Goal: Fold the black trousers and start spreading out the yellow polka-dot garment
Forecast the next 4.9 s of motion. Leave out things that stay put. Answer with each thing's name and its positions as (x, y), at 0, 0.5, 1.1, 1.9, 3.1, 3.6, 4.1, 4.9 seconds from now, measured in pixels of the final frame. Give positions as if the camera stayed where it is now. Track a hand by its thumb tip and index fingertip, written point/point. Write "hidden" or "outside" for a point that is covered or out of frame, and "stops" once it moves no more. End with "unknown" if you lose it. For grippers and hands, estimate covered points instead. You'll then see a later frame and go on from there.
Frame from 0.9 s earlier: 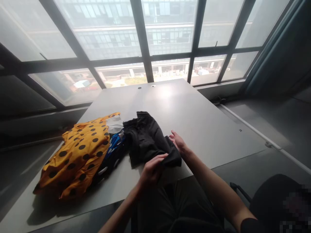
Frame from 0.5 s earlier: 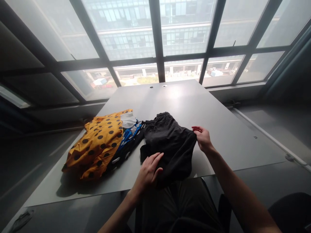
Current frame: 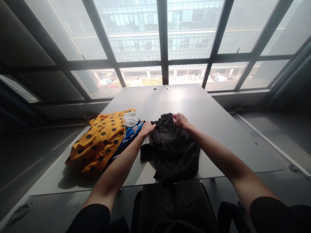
black trousers: (173, 149) (171, 151) (167, 139) (168, 130) (174, 104) (169, 106) (163, 110) (166, 130)
left hand: (155, 125)/(153, 124) (157, 119)/(155, 118) (155, 103)/(154, 107) (155, 88)/(153, 92) (178, 120)/(181, 112) unknown
right hand: (174, 119)/(173, 120) (165, 118)/(167, 115) (184, 105)/(184, 105) (178, 85)/(180, 89) (173, 49)/(178, 47) unknown

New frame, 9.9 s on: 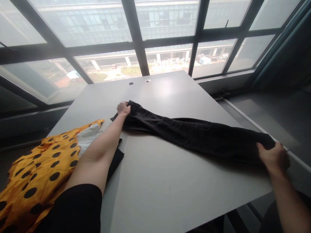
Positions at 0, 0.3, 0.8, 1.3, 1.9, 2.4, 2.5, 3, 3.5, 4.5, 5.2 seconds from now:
black trousers: (197, 135) (191, 131) (195, 136) (195, 136) (196, 137) (194, 137) (194, 137) (190, 136) (195, 136) (190, 134) (193, 141)
left hand: (130, 105)/(128, 103) (105, 87)/(103, 85) (122, 114)/(118, 113) (120, 109)/(116, 113) (144, 112)/(141, 105) (188, 133)/(187, 123) (182, 129)/(182, 120) (169, 128)/(167, 119) (140, 116)/(135, 111) (115, 109)/(110, 111) (160, 113)/(160, 111)
right hand: (255, 141)/(269, 143) (255, 140)/(269, 144) (254, 139)/(266, 143) (261, 142)/(271, 139) (267, 146)/(278, 144) (199, 131)/(199, 123) (190, 131)/(191, 123) (175, 134)/(178, 125) (174, 133)/(178, 123) (164, 132)/(168, 123) (170, 109)/(162, 116)

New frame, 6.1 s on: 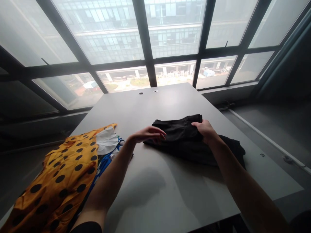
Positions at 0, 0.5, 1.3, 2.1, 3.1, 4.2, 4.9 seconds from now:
black trousers: (192, 140) (191, 142) (192, 142) (194, 143) (192, 145) (192, 143) (200, 146)
left hand: (161, 135)/(165, 135) (156, 125)/(156, 124) (157, 118)/(156, 118) (149, 137)/(151, 133) (147, 142)/(150, 140) (169, 137)/(171, 129) (180, 136)/(179, 127)
right hand: (191, 124)/(191, 121) (198, 137)/(198, 134) (200, 137)/(199, 134) (205, 140)/(205, 137) (206, 140)/(208, 137) (209, 134)/(209, 133) (225, 140)/(230, 134)

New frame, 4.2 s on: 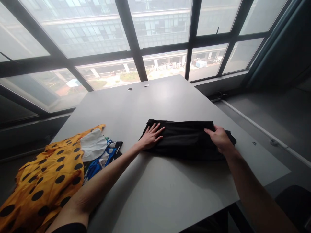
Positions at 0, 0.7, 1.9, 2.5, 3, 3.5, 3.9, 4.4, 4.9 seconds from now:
black trousers: (187, 139) (195, 142) (195, 142) (195, 142) (191, 142) (190, 143) (190, 142) (186, 141) (186, 141)
left hand: (162, 135)/(164, 126) (174, 133)/(173, 123) (157, 134)/(158, 131) (153, 144)/(152, 136) (141, 145)/(145, 141) (143, 147)/(146, 148) (149, 142)/(152, 138) (180, 133)/(177, 123) (170, 128)/(167, 120)
right hand: (203, 129)/(203, 127) (219, 133)/(224, 127) (159, 118)/(160, 120) (155, 119)/(157, 119) (160, 114)/(162, 116) (176, 131)/(174, 126) (190, 147)/(189, 136) (183, 140)/(183, 130) (175, 136)/(176, 126)

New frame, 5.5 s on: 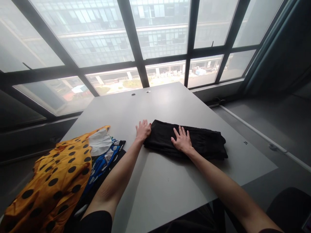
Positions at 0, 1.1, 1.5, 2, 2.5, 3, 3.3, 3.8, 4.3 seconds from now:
black trousers: (186, 140) (185, 140) (182, 139) (188, 137) (196, 143) (192, 142) (192, 144) stops
left hand: (153, 124)/(150, 120) (159, 136)/(156, 134) (153, 124)/(154, 120) (203, 144)/(207, 140) (190, 137)/(191, 130) (188, 120)/(188, 119) (187, 122)/(188, 119) (198, 142)/(196, 132) (192, 154)/(198, 144)
right hand: (172, 138)/(175, 128) (173, 145)/(175, 136) (169, 135)/(170, 130) (199, 126)/(199, 129) (205, 129)/(205, 130) (207, 126)/(207, 129) (210, 127)/(213, 123) (198, 134)/(200, 128) (200, 141)/(206, 134)

